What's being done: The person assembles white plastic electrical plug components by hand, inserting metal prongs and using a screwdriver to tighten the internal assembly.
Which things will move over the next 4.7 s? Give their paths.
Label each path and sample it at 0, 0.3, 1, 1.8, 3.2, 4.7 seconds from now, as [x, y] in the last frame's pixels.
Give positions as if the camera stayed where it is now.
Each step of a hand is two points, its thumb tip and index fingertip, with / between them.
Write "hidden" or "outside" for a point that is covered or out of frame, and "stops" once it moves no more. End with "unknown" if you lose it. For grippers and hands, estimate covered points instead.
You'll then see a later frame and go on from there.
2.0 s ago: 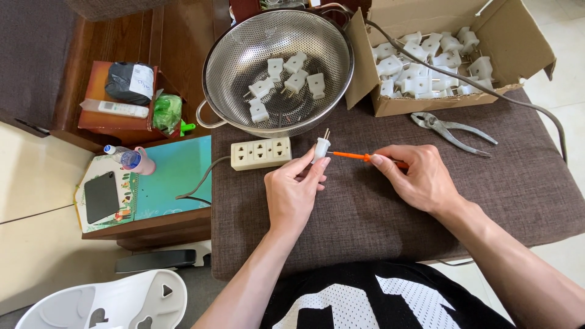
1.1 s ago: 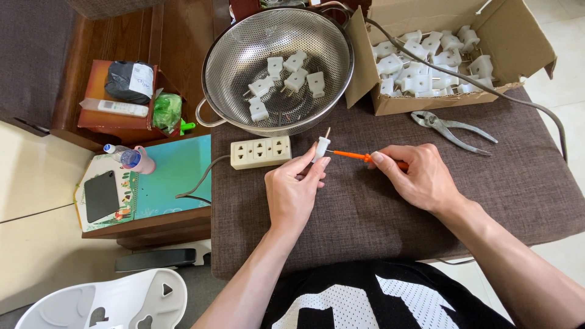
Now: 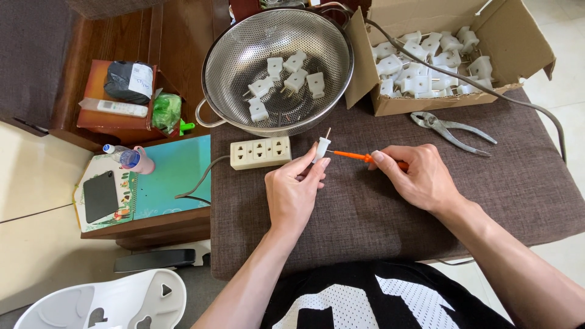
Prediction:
orange screwdriver: [367, 158] [369, 157] [379, 129] [382, 124] stops
white two-prong plug: [322, 147] [323, 146] [343, 154] [455, 41] [440, 52] [440, 52]
left hand: [326, 162]/[316, 145] [328, 158]/[316, 144] [341, 167]/[332, 155] [341, 165]/[343, 165] [318, 180]/[330, 191] [338, 160]/[338, 152]
right hand: [378, 153]/[370, 165] [378, 150]/[372, 163] [379, 143]/[386, 118] [450, 51]/[461, 71] [383, 173]/[366, 187] [342, 156]/[334, 156]

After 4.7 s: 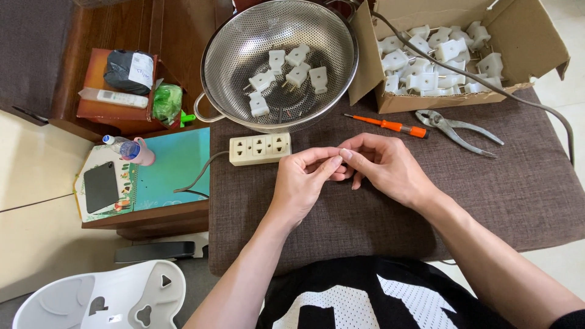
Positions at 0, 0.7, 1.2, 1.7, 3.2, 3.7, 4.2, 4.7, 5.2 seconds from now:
orange screwdriver: [388, 124] [388, 124] [388, 124] [388, 124] [388, 124] [388, 124] [393, 127] [406, 116] [410, 117]
white two-prong plug: [297, 76] [297, 76] [297, 76] [297, 76] [297, 76] [297, 76] [303, 72] [298, 46] [326, 61]
left hand: [342, 158]/[342, 150] [340, 159]/[344, 155] [339, 159]/[344, 160] [339, 158]/[344, 160] [337, 161]/[349, 188] [317, 129]/[326, 159] [302, 69]/[294, 62] [295, 47]/[299, 43] [311, 78]/[327, 69]
right hand: [345, 154]/[338, 154] [346, 151]/[341, 152] [346, 153]/[341, 153] [346, 151]/[342, 151] [361, 138]/[371, 187] [395, 137]/[397, 133] [396, 135]/[405, 127] [416, 123]/[417, 120] [425, 117]/[416, 119]

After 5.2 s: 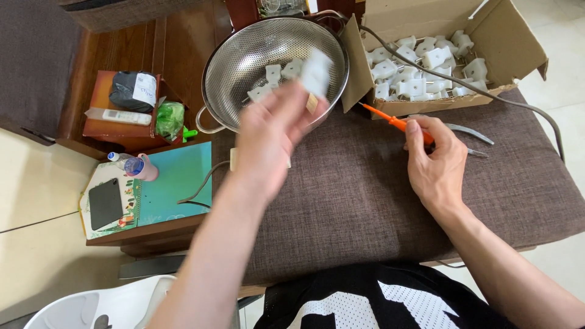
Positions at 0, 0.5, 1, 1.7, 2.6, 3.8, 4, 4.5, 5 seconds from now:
orange screwdriver: [397, 122] [391, 135] [375, 150] [374, 150] [371, 153] [366, 154] [365, 154] [370, 153] [388, 142]
white two-prong plug: [315, 73] [330, 147] [326, 144] [327, 144] [325, 147] [322, 148] [322, 149] [325, 148] [285, 76]
left hand: [300, 89]/[316, 81] [331, 162]/[331, 141] [328, 156]/[319, 137] [328, 157]/[319, 137] [327, 162]/[328, 143] [323, 162]/[325, 144] [324, 163]/[325, 146] [324, 162]/[325, 143] [276, 100]/[290, 77]
right hand: [412, 122]/[405, 125] [407, 130]/[405, 132] [384, 143]/[386, 143] [387, 143]/[386, 148] [389, 144]/[390, 155] [380, 153]/[380, 160] [377, 155]/[379, 154] [378, 151]/[380, 153] [401, 139]/[398, 144]

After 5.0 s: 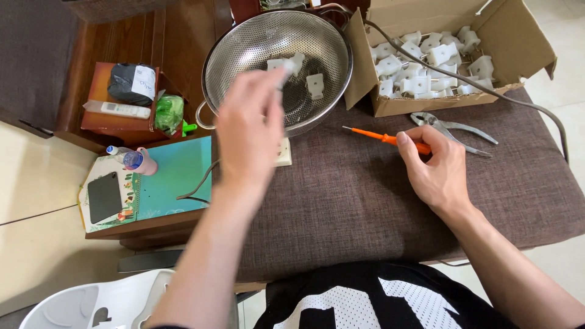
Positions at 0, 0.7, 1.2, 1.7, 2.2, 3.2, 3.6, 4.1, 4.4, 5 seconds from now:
orange screwdriver: [388, 139] [387, 138] [387, 137] [385, 132] [385, 137] [375, 148] [373, 149] stops
white two-prong plug: [284, 69] hidden hidden [240, 85] stops
white two-prong plug: hidden hidden [294, 74] [325, 145] stops
left hand: [274, 94]/[289, 71] [270, 106]/[255, 92] [305, 80]/[300, 53] [325, 160]/[327, 159] [324, 151]/[325, 130] [331, 153]/[324, 133] [329, 155]/[326, 135] stops
right hand: [402, 136]/[399, 141] [400, 136]/[398, 140] [400, 134]/[399, 146] [393, 134]/[396, 127] [397, 137]/[398, 133] [384, 147]/[385, 141] [378, 150]/[378, 147] [383, 148]/[384, 150] [380, 150]/[384, 144] [378, 152]/[384, 149]

